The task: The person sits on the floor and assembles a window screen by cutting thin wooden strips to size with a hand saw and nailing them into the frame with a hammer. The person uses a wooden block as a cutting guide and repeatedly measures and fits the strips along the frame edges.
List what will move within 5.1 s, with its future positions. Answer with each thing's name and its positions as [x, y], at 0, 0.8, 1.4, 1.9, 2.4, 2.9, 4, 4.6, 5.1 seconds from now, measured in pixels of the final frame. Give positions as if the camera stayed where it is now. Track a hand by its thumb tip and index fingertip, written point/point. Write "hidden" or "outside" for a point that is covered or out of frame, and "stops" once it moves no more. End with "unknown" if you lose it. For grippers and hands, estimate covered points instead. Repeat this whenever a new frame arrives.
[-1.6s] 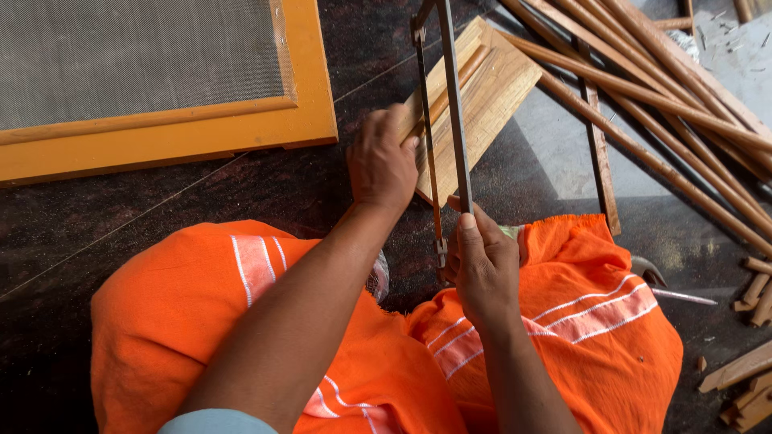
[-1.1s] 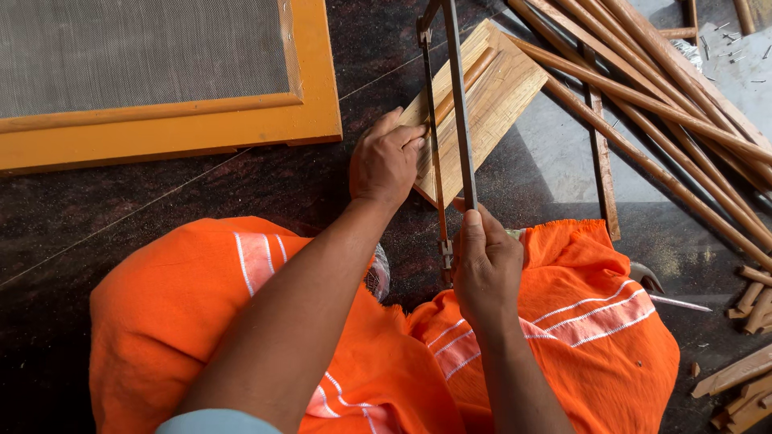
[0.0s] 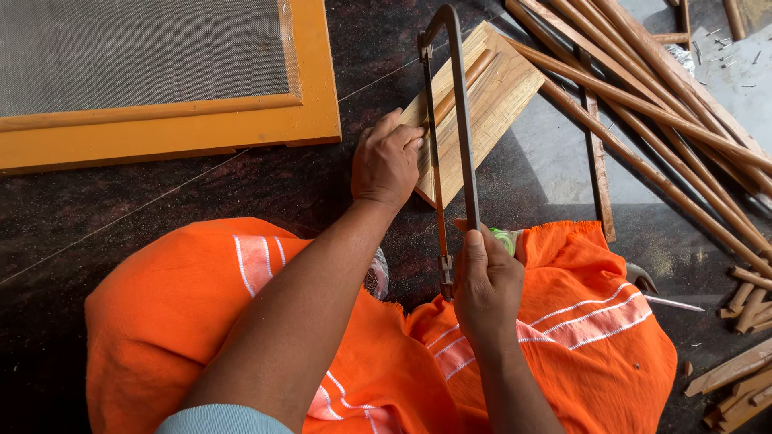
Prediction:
hacksaw with yellow blade: [451, 151] [451, 108] [455, 157] [462, 157] [456, 136] [454, 119] [450, 137] [490, 110] [448, 97]
wooden cutting guide block: [470, 112] [474, 107] [477, 103] [480, 101] [476, 78] [471, 63] [458, 73] stops
short mitred wooden strip: [426, 124] [428, 122] [431, 116] [434, 113] [430, 100] [425, 83] [411, 94] stops
left hand: [417, 138]/[417, 131] [418, 140]/[421, 128] [419, 129]/[423, 120] [419, 130]/[423, 118] [417, 117]/[419, 105] [413, 104]/[416, 93] [408, 107]/[385, 72] stops
right hand: [473, 231]/[453, 221] [468, 191]/[453, 188] [475, 247]/[459, 235] [478, 232]/[462, 223] [473, 241]/[455, 237] [475, 225]/[459, 217] [466, 247]/[473, 202] [519, 208]/[513, 177] [475, 187]/[475, 162]

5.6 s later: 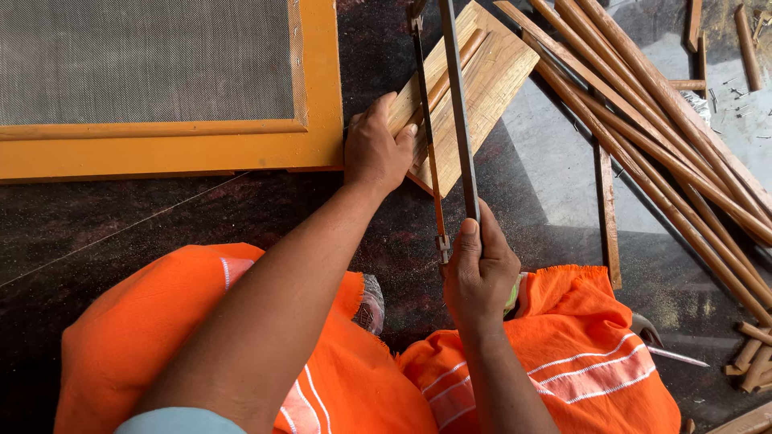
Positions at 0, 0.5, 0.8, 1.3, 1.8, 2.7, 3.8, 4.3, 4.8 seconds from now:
hacksaw with yellow blade: [446, 127] [451, 133] [446, 130] [445, 139] [440, 155] [439, 87] [445, 142] [454, 145] [462, 170]
wooden cutting guide block: [463, 96] [463, 96] [463, 96] [459, 92] [460, 107] [469, 96] [468, 116] [473, 115] [472, 122]
short mitred wooden strip: [416, 119] [416, 121] [417, 121] [412, 115] [413, 125] [419, 118] [418, 138] [425, 140] [435, 143]
left hand: [410, 130]/[387, 95] [418, 131]/[385, 97] [414, 126]/[386, 94] [409, 123]/[385, 93] [407, 133]/[387, 101] [413, 133]/[394, 106] [417, 135]/[392, 102] [421, 145]/[401, 111] [433, 156]/[412, 121]
right hand: [468, 224]/[470, 196] [471, 224]/[471, 198] [469, 227]/[473, 201] [469, 253]/[469, 229] [459, 243]/[459, 218] [457, 201]/[453, 191] [463, 235]/[468, 216] [472, 247]/[475, 226] [475, 286]/[480, 260]

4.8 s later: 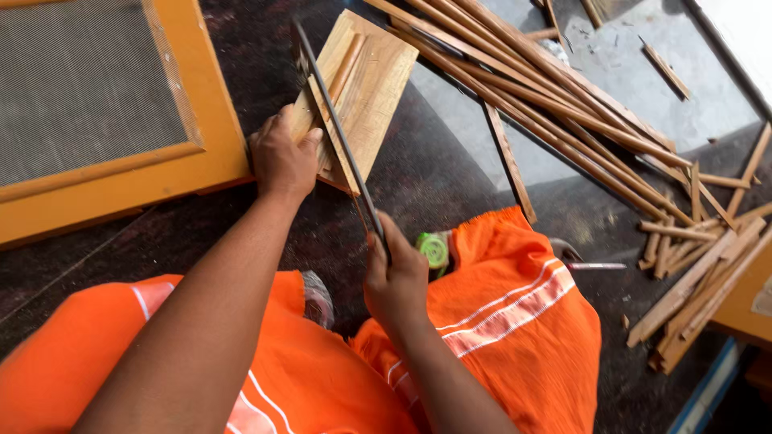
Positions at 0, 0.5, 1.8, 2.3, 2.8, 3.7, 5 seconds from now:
hacksaw with yellow blade: [340, 139] [315, 73] [475, 119] [499, 113] [496, 120] [496, 120] [503, 120]
short mitred wooden strip: [318, 124] [311, 140] [277, 141] [31, 46] [65, 257] hidden [230, 277]
left hand: [319, 136]/[290, 109] [311, 144]/[277, 114] [290, 144]/[265, 131] [57, 52]/[51, 25] [102, 250]/[91, 270] [260, 253]/[246, 243] [321, 275]/[310, 262]
right hand: [376, 234]/[375, 211] [358, 135]/[356, 122] [531, 174]/[517, 187] [565, 147]/[555, 152] [389, 230]/[388, 211] [553, 200]/[551, 184] [546, 162]/[556, 164]

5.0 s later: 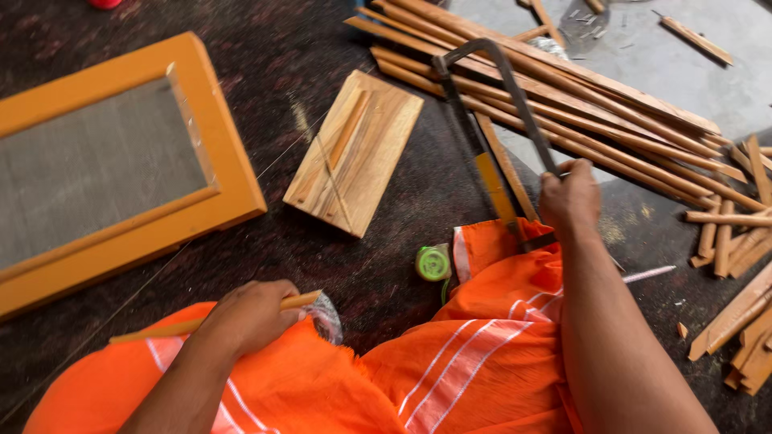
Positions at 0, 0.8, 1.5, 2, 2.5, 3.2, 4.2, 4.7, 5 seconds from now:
hacksaw with yellow blade: [501, 139] [533, 107] hidden hidden [547, 141] stops
short mitred wooden strip: [217, 318] [211, 344] [267, 289] [256, 256] [193, 304] [185, 279] hidden hidden hidden
half-round wooden strip: [736, 307] [736, 307] [736, 307] [736, 307] [736, 307] [736, 307] [736, 307] [736, 307] outside
left hand: [303, 312]/[297, 300] [295, 369]/[294, 374] [332, 295]/[340, 288] [341, 286]/[338, 279] [305, 273]/[299, 280] [276, 274]/[272, 270] [259, 292]/[252, 280] stops
right hand: [547, 176]/[562, 176] [525, 162]/[534, 157] [429, 234]/[416, 211] [398, 273]/[396, 249] [418, 289]/[427, 265] [625, 310]/[651, 297] [569, 252]/[604, 227] [619, 277]/[650, 271] [674, 340]/[707, 347]

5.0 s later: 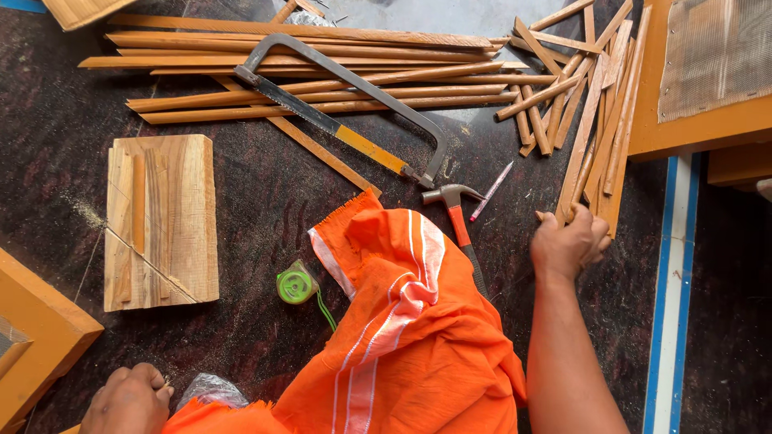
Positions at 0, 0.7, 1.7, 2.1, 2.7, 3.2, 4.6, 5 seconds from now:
hacksaw with yellow blade: [344, 106] [344, 106] [346, 99] [370, 88] [364, 84] stops
short mitred wooden strip: hidden [63, 433] [59, 426] [53, 431] outside outside [162, 361] [118, 378]
long thin wooden strip: [302, 140] [302, 140] [302, 140] [302, 140] [282, 132] [268, 136] [238, 167] [238, 167]
half-round wooden strip: [581, 139] [575, 148] [531, 167] stops
left hand: [167, 393]/[156, 384] [165, 389]/[156, 383] [152, 385]/[153, 372] [144, 387]/[148, 374] [143, 393]/[151, 373] [143, 392]/[150, 375] [158, 371]/[165, 364] [184, 369]/[189, 361]
right hand: [545, 217]/[571, 208] [566, 221]/[565, 219] [399, 178]/[409, 154] [421, 157]/[429, 148] [351, 189]/[356, 167] [358, 175]/[357, 165] [366, 256]/[366, 247] [321, 339]/[307, 336]

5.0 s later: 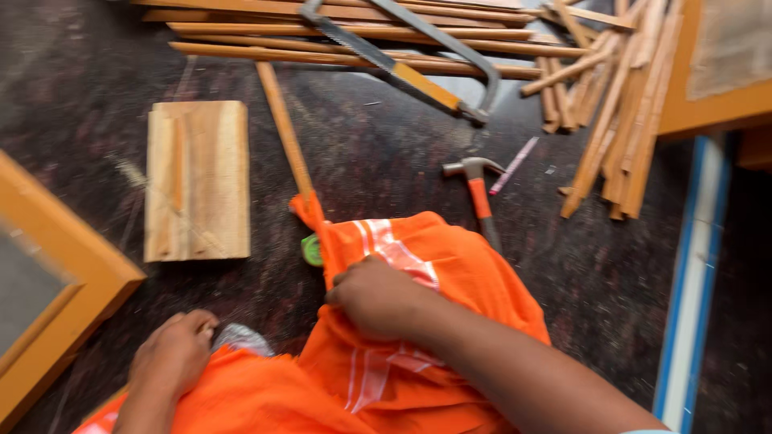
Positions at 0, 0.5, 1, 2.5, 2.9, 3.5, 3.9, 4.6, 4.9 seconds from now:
wooden cutting guide block: [197, 181] [197, 181] [197, 181] [197, 181] [197, 181] [197, 181] [176, 198] [141, 206] [69, 240]
short mitred wooden strip: [158, 326] [96, 343] [103, 344] [127, 386] stops
long thin wooden strip: [285, 130] [285, 130] [234, 135] [55, 266] [83, 335] [25, 319] outside outside outside
left hand: [208, 328]/[212, 321] [180, 327]/[193, 321] [184, 335]/[203, 322] [160, 293]/[93, 265] [196, 284]/[188, 265] [137, 284]/[116, 277] [120, 284]/[108, 279] [112, 281]/[97, 274] outside
right hand: [346, 314]/[333, 309] [321, 210]/[332, 197] [305, 192]/[316, 195] [305, 258]/[288, 245] [314, 246]/[302, 235] [299, 265]/[293, 251] [193, 259]/[175, 240] [187, 200]/[189, 164] [189, 333]/[175, 317]

